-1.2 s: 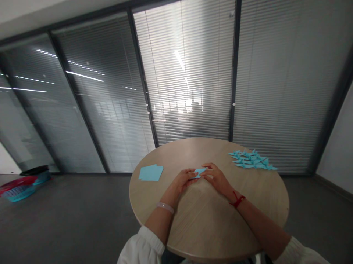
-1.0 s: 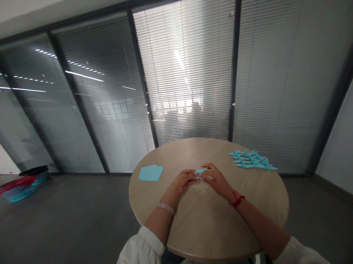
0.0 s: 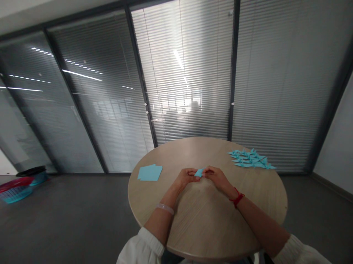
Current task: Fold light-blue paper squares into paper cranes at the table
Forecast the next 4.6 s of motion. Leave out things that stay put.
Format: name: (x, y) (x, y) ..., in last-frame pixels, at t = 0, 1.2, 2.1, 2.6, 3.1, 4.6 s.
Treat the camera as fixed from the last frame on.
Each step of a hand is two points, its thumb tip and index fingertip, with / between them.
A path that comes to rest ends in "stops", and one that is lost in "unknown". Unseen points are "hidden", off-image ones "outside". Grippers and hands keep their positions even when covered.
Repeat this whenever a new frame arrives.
left hand: (201, 179)/(201, 174) (202, 177)/(201, 173) (202, 177)/(200, 167) (203, 175)/(199, 162) (202, 175)/(201, 168) (201, 171)/(200, 167)
right hand: (203, 175)/(203, 175) (204, 174)/(208, 169) (204, 175)/(207, 165) (205, 172)/(206, 167) (203, 172)/(201, 171) (203, 171)/(201, 171)

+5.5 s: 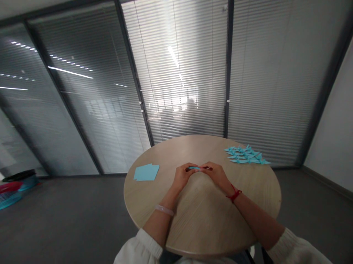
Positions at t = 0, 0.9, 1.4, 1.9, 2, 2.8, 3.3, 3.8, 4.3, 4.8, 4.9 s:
left hand: (198, 170)/(198, 167) (197, 168)/(197, 169) (195, 167)/(197, 170) (196, 168)/(197, 168) (198, 171)/(196, 163) (197, 169)/(190, 157) (196, 169)/(188, 157) (199, 173)/(195, 160) (197, 170)/(194, 162) stops

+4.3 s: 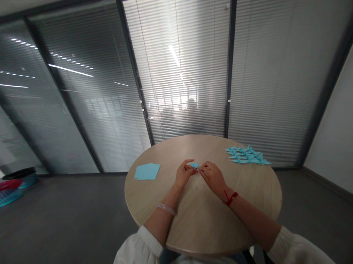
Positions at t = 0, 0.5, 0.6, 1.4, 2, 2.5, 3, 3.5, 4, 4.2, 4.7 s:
partly folded light-blue paper crane: (195, 166) (196, 165) (196, 166) (200, 169) (199, 170) (199, 170) (199, 170) (202, 170) (200, 170) stops
left hand: (198, 169)/(195, 161) (198, 169)/(197, 163) (199, 171)/(197, 163) (199, 169)/(199, 166) (199, 169)/(199, 168) (198, 167)/(199, 166) (197, 166)/(199, 166) (201, 172)/(198, 161) stops

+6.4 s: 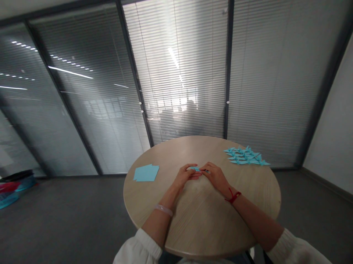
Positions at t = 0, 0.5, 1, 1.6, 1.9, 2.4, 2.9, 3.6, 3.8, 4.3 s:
right hand: (201, 171)/(199, 171) (201, 169)/(200, 171) (200, 170)/(200, 172) (199, 171)/(199, 172) (199, 171)/(199, 172) (198, 174)/(200, 176) (199, 174)/(200, 178) (199, 172)/(200, 176) (199, 172)/(200, 177) (198, 177)/(197, 180)

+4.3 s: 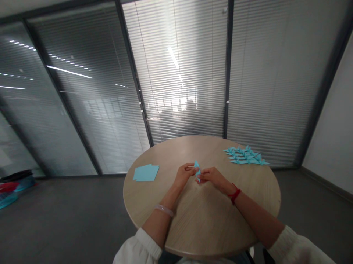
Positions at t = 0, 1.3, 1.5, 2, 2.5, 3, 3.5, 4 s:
partly folded light-blue paper crane: (198, 171) (195, 179) (196, 179) (198, 175) stops
left hand: (199, 169)/(197, 166) (199, 171)/(198, 176) (199, 172)/(198, 177) (198, 172)/(198, 173) (198, 171)/(198, 171) stops
right hand: (198, 176)/(197, 179) (198, 178)/(195, 178) (197, 178)/(196, 179) (199, 172)/(199, 172) (199, 170)/(201, 168) (199, 169)/(199, 174) stops

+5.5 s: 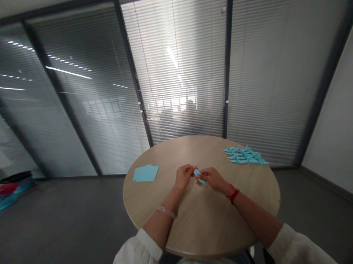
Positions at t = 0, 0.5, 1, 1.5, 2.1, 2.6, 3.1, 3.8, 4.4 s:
right hand: (197, 176)/(198, 183) (200, 170)/(199, 170) (199, 174)/(194, 172) (197, 177)/(193, 177) (197, 175)/(199, 171) (198, 176)/(201, 172) (196, 175)/(197, 177) (196, 174)/(196, 179) (197, 174)/(199, 179)

